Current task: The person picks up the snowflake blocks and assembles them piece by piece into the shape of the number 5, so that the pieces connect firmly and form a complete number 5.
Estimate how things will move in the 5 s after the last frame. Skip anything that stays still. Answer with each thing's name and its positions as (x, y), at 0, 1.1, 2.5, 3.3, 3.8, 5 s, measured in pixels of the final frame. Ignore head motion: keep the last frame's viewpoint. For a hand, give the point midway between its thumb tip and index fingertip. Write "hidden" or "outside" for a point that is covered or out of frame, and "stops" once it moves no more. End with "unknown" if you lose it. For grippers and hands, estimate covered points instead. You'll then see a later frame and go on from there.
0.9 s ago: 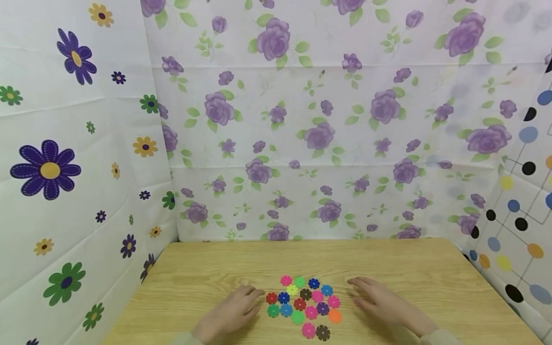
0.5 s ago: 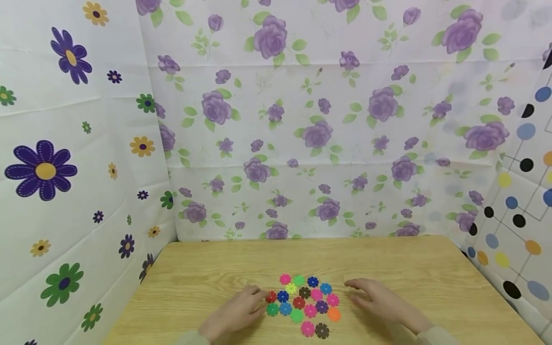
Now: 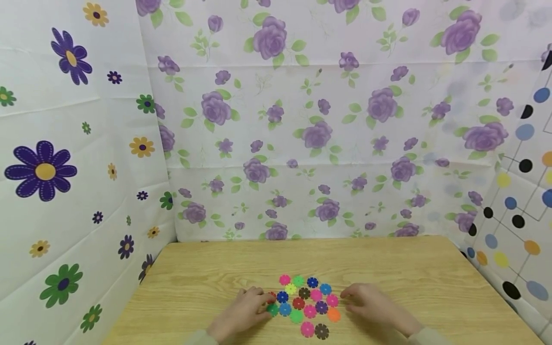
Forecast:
teal green snowflake block: (273, 310) (272, 308) (287, 305) (295, 304) (298, 305) (302, 300)
orange snowflake block: (334, 314) (332, 314) (329, 312) (321, 304) (317, 302) (314, 300)
left hand: (272, 307) (273, 306) (284, 300) (291, 298) (296, 301) (298, 296)
right hand: (338, 299) (326, 311) (324, 306) (316, 298) (313, 297) (310, 296)

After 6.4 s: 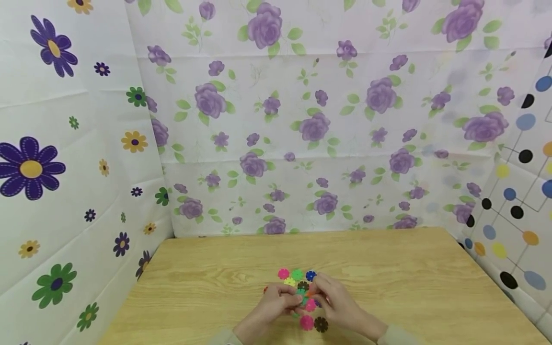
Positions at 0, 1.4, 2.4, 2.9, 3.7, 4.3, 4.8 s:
teal green snowflake block: (301, 296) (292, 293) (281, 289) stops
orange snowflake block: (310, 293) (303, 293) (291, 288) stops
pink snowflake block: (310, 305) (310, 305) (310, 305) (310, 305) (308, 304) (309, 304) (308, 294)
right hand: (307, 292) (301, 290) (304, 295) (306, 297) (303, 303) (303, 299) (304, 286)

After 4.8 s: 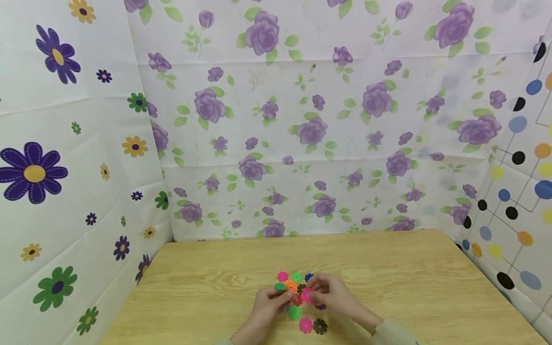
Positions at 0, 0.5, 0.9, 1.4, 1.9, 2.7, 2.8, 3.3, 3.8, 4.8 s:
pink snowflake block: (307, 295) (305, 292) (305, 292) (307, 297) (307, 296) (305, 294) (304, 295) (302, 292) (300, 295) (295, 297)
right hand: (303, 287) (302, 284) (304, 284) (302, 287) (301, 289) (299, 284) (299, 284) (298, 281) (303, 285) (299, 307)

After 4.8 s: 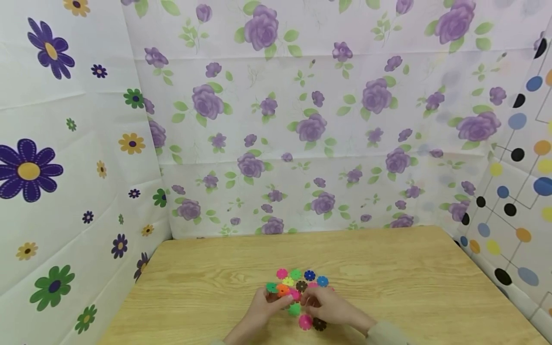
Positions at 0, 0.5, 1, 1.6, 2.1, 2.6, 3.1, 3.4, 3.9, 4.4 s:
teal green snowflake block: (272, 287) (270, 286) (270, 286) (268, 290) (269, 293) (270, 294) (270, 298) stops
light green snowflake block: (295, 310) (295, 310) (295, 310) (303, 301) (306, 290) stops
right hand: (298, 304) (289, 304) (289, 307) (297, 296) (301, 286) (297, 289) (299, 292) stops

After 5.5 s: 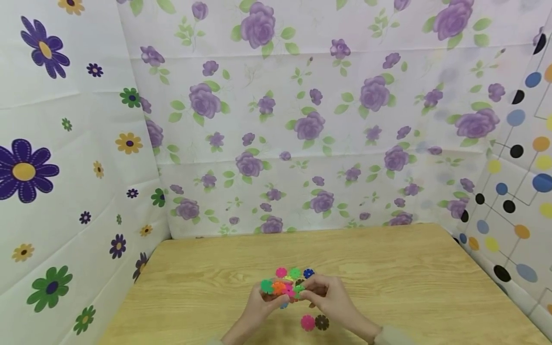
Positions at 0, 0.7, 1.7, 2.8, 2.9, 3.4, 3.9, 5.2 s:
teal green snowflake block: (267, 287) (261, 284) (250, 282) (249, 282) (250, 281) (250, 278) (254, 278) (257, 277)
orange snowflake block: (279, 287) (273, 286) (262, 286) (261, 284) (261, 283) (261, 281) (265, 281) (268, 281)
pink snowflake block: (289, 289) (282, 289) (271, 287) (270, 285) (270, 284) (271, 283) (275, 283) (277, 283)
light green snowflake block: (298, 290) (292, 288) (282, 288) (281, 285) (281, 285) (281, 282) (285, 282) (287, 282)
pink snowflake block: hidden hidden (311, 287) (312, 286) (312, 286) (311, 287) (305, 284) (298, 286)
right hand: (295, 289) (291, 286) (304, 279) (305, 285) (305, 285) (304, 285) (297, 283) (292, 286)

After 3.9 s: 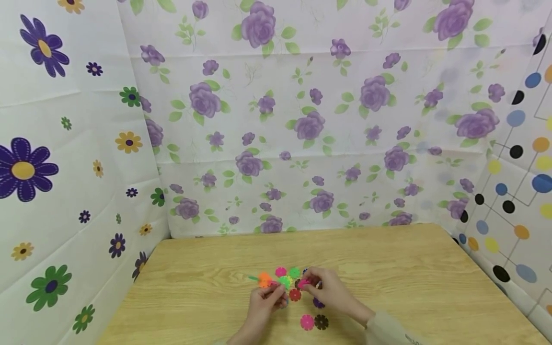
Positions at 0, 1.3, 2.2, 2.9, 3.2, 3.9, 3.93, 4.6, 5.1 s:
teal green snowflake block: (254, 278) (257, 277) (256, 275) (256, 282) (254, 289) (253, 300) (253, 300) (258, 301) (273, 306)
orange snowflake block: (265, 281) (268, 281) (267, 277) (267, 283) (266, 288) (263, 296) (263, 296) (268, 297) (282, 299)
pink snowflake block: (274, 283) (277, 283) (277, 278) (278, 283) (276, 288) (274, 293) (274, 293) (278, 293) (289, 291)
light green snowflake block: (285, 282) (287, 282) (288, 275) (287, 282) (286, 286) (283, 289) (283, 289) (288, 288) (297, 283)
pink snowflake block: (304, 284) (297, 285) (298, 281) (298, 285) (297, 285) (293, 286) (293, 286) (298, 285) (305, 278)
left hand: (283, 283) (285, 283) (288, 279) (290, 283) (290, 279) (289, 280) (289, 280) (286, 287) (270, 298)
right hand: (297, 283) (292, 286) (291, 281) (292, 282) (291, 281) (290, 278) (290, 278) (294, 276) (300, 268)

